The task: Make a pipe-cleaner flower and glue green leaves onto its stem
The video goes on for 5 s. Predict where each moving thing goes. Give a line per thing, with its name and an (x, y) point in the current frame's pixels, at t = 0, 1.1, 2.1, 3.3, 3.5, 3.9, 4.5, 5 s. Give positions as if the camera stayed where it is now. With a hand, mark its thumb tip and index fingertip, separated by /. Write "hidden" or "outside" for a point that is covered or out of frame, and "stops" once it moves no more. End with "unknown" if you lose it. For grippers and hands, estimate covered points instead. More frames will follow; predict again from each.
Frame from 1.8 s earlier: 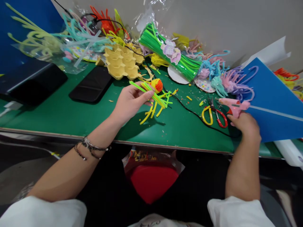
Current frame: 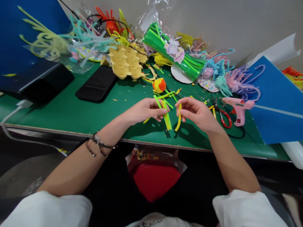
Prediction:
bunch of yellow and green pipe cleaners: (164, 112) (165, 114) (169, 117) (162, 105) (160, 101) stops
short yellow pipe cleaner piece: (179, 118) (176, 117) (176, 120) (167, 106) (165, 101) hidden hidden hidden
left hand: (172, 114)/(168, 113) (173, 117)/(169, 115) (178, 119)/(173, 117) (171, 105)/(165, 105) (166, 98)/(162, 98) (166, 98)/(163, 100) stops
right hand: (178, 111)/(175, 108) (177, 107)/(179, 109) (175, 110)/(181, 112) (184, 105)/(182, 108) (169, 122)/(176, 116) (167, 123)/(178, 118) (168, 119)/(178, 120) (170, 118)/(175, 119)

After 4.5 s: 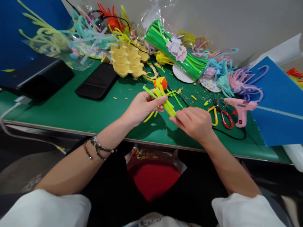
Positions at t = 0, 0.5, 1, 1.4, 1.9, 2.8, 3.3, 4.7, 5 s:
right hand: (169, 118)/(179, 120) (172, 117)/(176, 119) (171, 118)/(177, 119) (173, 116)/(176, 120) (170, 118)/(177, 121) (175, 115)/(178, 119) (171, 118)/(177, 114) (171, 118)/(176, 115) (175, 116)/(174, 116)

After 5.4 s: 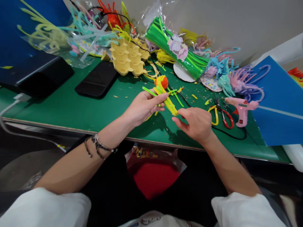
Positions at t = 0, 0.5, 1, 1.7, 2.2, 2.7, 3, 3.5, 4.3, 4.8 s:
pink hot glue gun: (242, 106) (242, 106) (242, 106) (243, 105) (240, 104) (231, 106) (222, 108) (217, 110) stops
left hand: (170, 95)/(167, 96) (170, 95)/(168, 96) (168, 92)/(164, 93) (168, 92)/(164, 93) (169, 95)/(164, 95) (169, 94)/(165, 92) (174, 97)/(167, 96) (174, 102)/(170, 100) (175, 100)/(169, 100) (177, 100)/(168, 99)
right hand: (172, 118)/(176, 114) (177, 114)/(176, 115) (193, 109)/(196, 111) (241, 110)/(249, 120) (234, 112)/(243, 110) unknown

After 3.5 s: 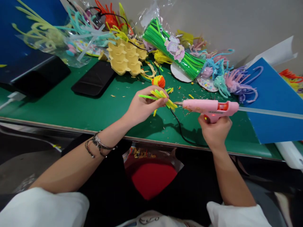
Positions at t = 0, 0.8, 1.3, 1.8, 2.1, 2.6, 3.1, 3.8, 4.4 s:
pink hot glue gun: (212, 108) (211, 108) (211, 107) (223, 101) (244, 103) (240, 108) stops
bunch of yellow and green pipe cleaners: (162, 98) (162, 98) (161, 97) (159, 97) (159, 98) (150, 85) (145, 85) (147, 87) (157, 101)
short green pipe cleaner piece: (175, 99) (175, 99) (175, 99) (175, 99) (175, 99) (175, 99) (175, 99) (171, 97) (189, 90)
left hand: (170, 101)/(166, 99) (171, 99)/(165, 99) (172, 98)/(164, 98) (168, 96)/(164, 98) (166, 95)/(165, 98) (152, 76)/(151, 79) (151, 79)/(147, 84) (153, 84)/(149, 89) (164, 100)/(160, 101)
right hand: (201, 115)/(209, 120) (203, 115)/(205, 113) (205, 115)/(206, 111) (211, 108)/(223, 99) (235, 108)/(242, 106) (234, 118)/(238, 125) (172, 102)/(174, 105) (173, 100)/(173, 101) (188, 93)/(187, 91)

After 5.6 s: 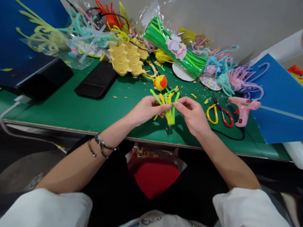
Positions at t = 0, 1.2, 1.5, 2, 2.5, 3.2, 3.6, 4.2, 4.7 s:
pink hot glue gun: (244, 106) (244, 106) (244, 106) (244, 106) (244, 106) (245, 106) (256, 98) (216, 99) (211, 102)
bunch of yellow and green pipe cleaners: (167, 108) (168, 109) (169, 108) (166, 106) (166, 106) (164, 103) (163, 103) (161, 99) (161, 99)
left hand: (178, 109)/(169, 110) (178, 110)/(170, 104) (176, 110)/(168, 101) (176, 109)/(170, 104) (172, 106)/(172, 105) (171, 101)/(168, 101) (170, 102)/(166, 102) (167, 97)/(162, 97) (169, 95)/(165, 96)
right hand: (173, 103)/(176, 107) (172, 104)/(175, 108) (173, 103)/(174, 108) (172, 103)/(169, 105) (192, 101)/(190, 104) (238, 117)/(252, 124) (247, 103)/(246, 107) (202, 110)/(211, 112) (202, 114)/(208, 116)

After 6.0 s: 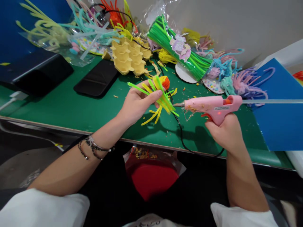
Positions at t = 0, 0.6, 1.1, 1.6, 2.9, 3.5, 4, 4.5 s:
pink hot glue gun: (214, 106) (214, 106) (236, 110) (248, 112) (252, 112) stops
bunch of yellow and green pipe cleaners: (159, 95) (157, 93) (162, 97) (164, 99) (153, 86) (161, 96) (170, 113) (172, 114)
short yellow pipe cleaner piece: (159, 115) (159, 115) (159, 115) (159, 115) (161, 111) (192, 112) (186, 123) (186, 120)
left hand: (164, 92)/(162, 91) (162, 93)/(161, 89) (168, 96)/(167, 98) (172, 101)/(167, 103) (159, 83)/(154, 88) (167, 96)/(165, 97) (179, 114)/(173, 114) (179, 116)/(174, 116)

